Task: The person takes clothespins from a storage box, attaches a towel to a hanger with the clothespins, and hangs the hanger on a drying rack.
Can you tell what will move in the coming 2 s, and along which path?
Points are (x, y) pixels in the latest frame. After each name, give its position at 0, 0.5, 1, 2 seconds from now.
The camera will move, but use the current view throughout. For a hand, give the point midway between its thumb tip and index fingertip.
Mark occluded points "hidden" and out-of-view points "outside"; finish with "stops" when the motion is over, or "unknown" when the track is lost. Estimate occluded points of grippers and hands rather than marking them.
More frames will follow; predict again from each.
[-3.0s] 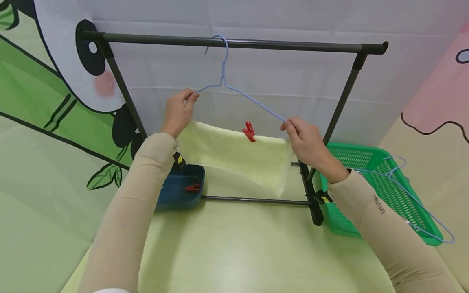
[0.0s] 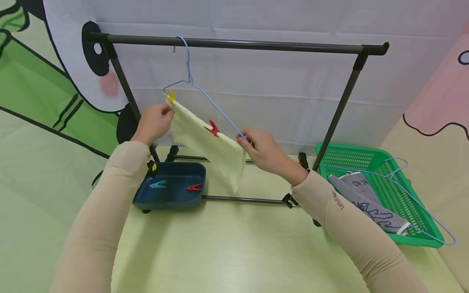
left hand: (168, 112) (178, 152) (182, 171) (188, 187)
right hand: (231, 142) (239, 152) (276, 164) (331, 172)

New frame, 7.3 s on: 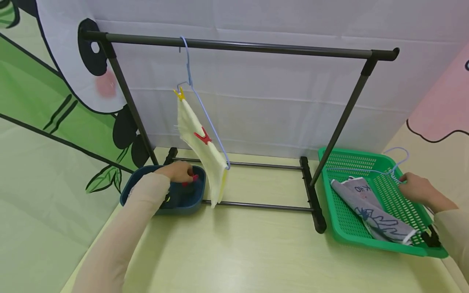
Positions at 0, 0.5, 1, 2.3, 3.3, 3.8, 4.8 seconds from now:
red clothespin: (193, 177) (192, 170) (189, 166) (194, 158) (192, 139) (195, 128) (234, 123)
blue wire hanger: hidden hidden (389, 168) (409, 156) (434, 152) (449, 152) (454, 132)
gray printed towel: (372, 212) (371, 212) (370, 212) (388, 211) (388, 206) (393, 208) (399, 201)
left hand: (187, 178) (185, 174) (184, 170) (188, 163) (189, 145) (192, 134) (231, 131)

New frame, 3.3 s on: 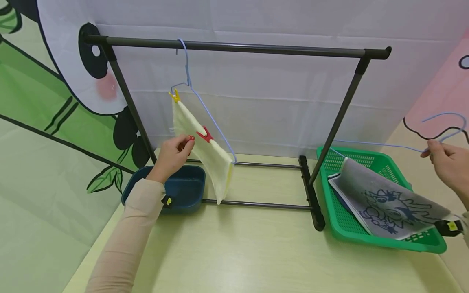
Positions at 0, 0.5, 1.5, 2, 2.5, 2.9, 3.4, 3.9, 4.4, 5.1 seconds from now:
red clothespin: (191, 139) (193, 128) (232, 123) (257, 137) (274, 153) (283, 159) (286, 163) (290, 165) (291, 165) (292, 160)
blue wire hanger: (429, 150) (444, 150) (448, 130) (460, 115) (465, 106) (442, 111) (438, 103) (435, 98) (400, 113) (370, 131)
gray printed towel: (385, 203) (390, 205) (394, 198) (397, 193) (397, 187) (392, 190) (383, 183) (373, 180) (357, 188) (347, 196)
left hand: (188, 145) (191, 134) (229, 130) (254, 146) (274, 155) (282, 161) (285, 166) (289, 169) (289, 168) (288, 164)
right hand: (417, 151) (433, 149) (440, 125) (452, 107) (455, 97) (433, 104) (429, 97) (427, 92) (391, 110) (362, 130)

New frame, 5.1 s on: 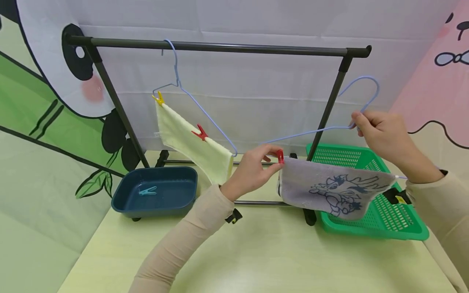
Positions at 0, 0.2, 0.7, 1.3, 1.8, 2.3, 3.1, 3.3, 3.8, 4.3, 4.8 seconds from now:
red clothespin: (281, 156) (279, 155) (283, 159) (285, 163) (288, 164) (289, 166) (288, 166) (288, 164) (285, 163) stops
blue wire hanger: (353, 126) (350, 128) (346, 131) (343, 134) (341, 135) (337, 135) (339, 134) (338, 134) (341, 133) stops
left hand: (277, 160) (276, 157) (279, 159) (282, 162) (285, 162) (286, 164) (285, 165) (285, 165) (283, 165) stops
right hand: (345, 125) (342, 126) (338, 129) (336, 133) (333, 133) (329, 132) (330, 132) (330, 131) (333, 131) stops

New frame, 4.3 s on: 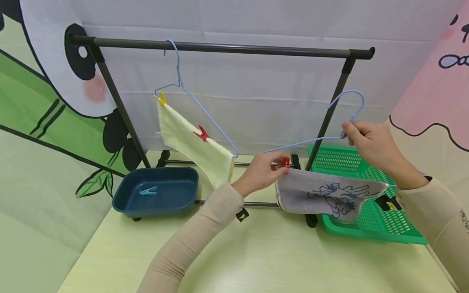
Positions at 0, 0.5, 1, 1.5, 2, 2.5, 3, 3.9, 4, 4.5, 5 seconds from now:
left hand: (283, 165) (283, 163) (281, 164) (282, 162) (275, 162) (267, 185) (246, 201) (187, 187) (182, 185) (161, 188) (156, 188)

